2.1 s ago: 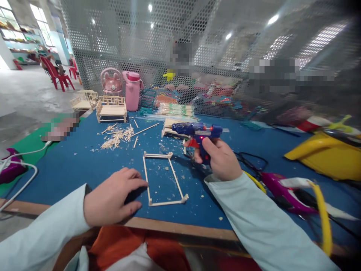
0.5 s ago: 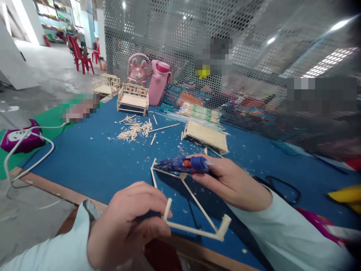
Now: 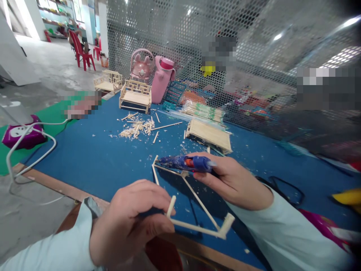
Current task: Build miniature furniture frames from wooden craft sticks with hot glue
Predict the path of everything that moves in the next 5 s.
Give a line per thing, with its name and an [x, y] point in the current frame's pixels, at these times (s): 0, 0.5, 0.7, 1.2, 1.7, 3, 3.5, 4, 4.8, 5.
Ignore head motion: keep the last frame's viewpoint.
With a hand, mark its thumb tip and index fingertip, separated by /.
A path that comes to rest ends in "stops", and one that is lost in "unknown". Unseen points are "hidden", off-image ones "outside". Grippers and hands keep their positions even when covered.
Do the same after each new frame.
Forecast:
blue hot glue gun: [188, 163] [192, 160] [217, 153] [247, 159] [220, 157] [227, 146] [214, 150] [222, 147] [219, 132] [221, 134]
rectangular wooden stick frame: [188, 200] [189, 197] [195, 184] [193, 146] [207, 145] [215, 149] [219, 153] [223, 152] [170, 155] [168, 155]
left hand: [174, 225]/[179, 218] [174, 217]/[177, 214] [183, 179]/[179, 184] [216, 110]/[197, 127] [234, 116]/[217, 133] [234, 101]/[212, 129] [239, 98]/[215, 127] [246, 96]/[219, 127] [171, 125]/[170, 132] [169, 129]/[166, 135]
right hand: [193, 172]/[184, 165] [198, 169]/[188, 163] [219, 160]/[209, 164] [252, 167]/[236, 173] [230, 167]/[220, 172] [239, 156]/[220, 161] [221, 159]/[205, 153] [230, 156]/[219, 159] [224, 136]/[227, 128] [223, 142]/[223, 134]

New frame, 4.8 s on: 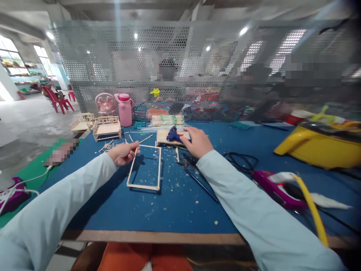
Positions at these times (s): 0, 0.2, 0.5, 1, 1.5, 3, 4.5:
left hand: [139, 143]/[138, 148] [139, 146]/[137, 152] [135, 156]/[131, 159] [137, 152]/[136, 151] [126, 144]/[127, 143] [115, 163]/[117, 159] [124, 147]/[126, 146]
right hand: [181, 138]/[182, 131] [180, 142]/[179, 136] [168, 161]/[161, 160] [162, 159]/[156, 159] [154, 175]/[151, 172] [170, 177]/[165, 169] [180, 153]/[177, 151]

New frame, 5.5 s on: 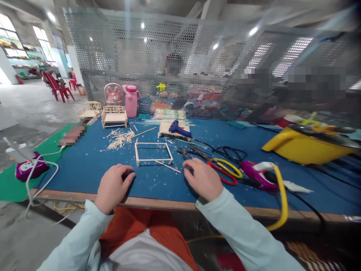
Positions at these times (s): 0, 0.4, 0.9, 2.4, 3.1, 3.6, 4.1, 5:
thin wooden stick: [168, 166] [168, 175] [171, 180] [160, 184] [178, 140] [171, 155] [170, 155] [178, 147]
left hand: [133, 173]/[133, 171] [146, 176]/[147, 176] [168, 185]/[166, 189] [157, 186]/[156, 194] [146, 131]/[145, 128] [128, 155]/[129, 157] [156, 166]/[156, 163] [141, 146]/[144, 145]
right hand: [184, 168]/[180, 168] [180, 174]/[180, 179] [176, 181]/[174, 173] [208, 161]/[206, 149] [179, 148]/[177, 139] [171, 161]/[169, 153] [171, 161]/[169, 148] [178, 152]/[177, 136]

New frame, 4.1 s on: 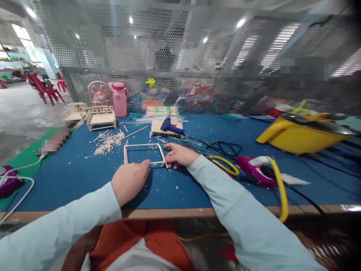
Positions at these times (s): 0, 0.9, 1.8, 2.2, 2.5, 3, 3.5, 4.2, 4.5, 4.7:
rectangular wooden stick frame: [144, 154] [144, 148] stops
thin wooden stick: [163, 155] [171, 146] [148, 161] [148, 161] [149, 168] [149, 168] [150, 162] [149, 158] stops
left hand: [147, 169]/[148, 165] [131, 147]/[135, 147] [139, 164]/[134, 162] [139, 164]/[132, 164] [143, 170]/[140, 172] [143, 170]/[135, 173] [141, 164]/[135, 169] [138, 164]/[133, 155] [137, 161]/[136, 159] [137, 160]/[136, 161]
right hand: [164, 161]/[162, 148] [171, 151]/[169, 134] [158, 159]/[158, 162] [161, 161]/[158, 164] [162, 165]/[160, 167] [160, 166]/[156, 168] [161, 161]/[161, 161] [162, 157]/[161, 158] stops

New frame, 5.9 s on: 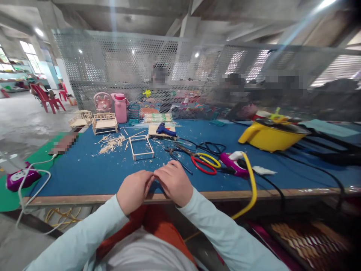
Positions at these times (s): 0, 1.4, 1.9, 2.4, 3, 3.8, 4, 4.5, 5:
thin wooden stick: [154, 176] [161, 169] hidden hidden [148, 161] [146, 165] [150, 171] [143, 158] [151, 145]
dark blue-handled cutting pliers: [176, 157] [182, 155] [169, 157] [163, 165] [161, 166] [173, 158] [166, 156] hidden hidden
left hand: [154, 177]/[155, 182] [161, 169]/[162, 179] unknown
right hand: [156, 175]/[153, 176] [165, 172]/[163, 162] [178, 172]/[165, 151] [175, 179]/[160, 157] [168, 178]/[158, 161] [169, 164]/[178, 155] [163, 163]/[164, 149] [149, 155]/[151, 156] [152, 155]/[154, 159]

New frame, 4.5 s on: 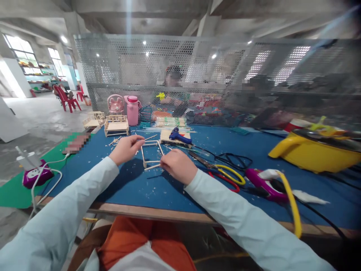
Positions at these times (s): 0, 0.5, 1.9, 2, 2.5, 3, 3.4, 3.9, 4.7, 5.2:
thin wooden stick: [153, 167] [163, 153] [158, 162] [157, 162] [157, 163] [154, 164] [150, 165] [149, 165] [151, 164] [153, 164]
left hand: [144, 144]/[146, 143] [137, 163]/[150, 150] [149, 163]/[156, 148] [149, 163]/[157, 149] [150, 164]/[157, 150] [149, 165]/[156, 150] [145, 170]/[147, 146] [146, 169]/[139, 165] [143, 167]/[141, 166] [143, 166]/[141, 167]
right hand: [160, 164]/[162, 165] [164, 164]/[166, 169] [170, 163]/[165, 160] [168, 165]/[164, 161] [162, 165]/[163, 165] [161, 167]/[157, 158] [156, 167]/[156, 166] [157, 164]/[157, 167] [158, 166]/[155, 166] [180, 153]/[169, 144]

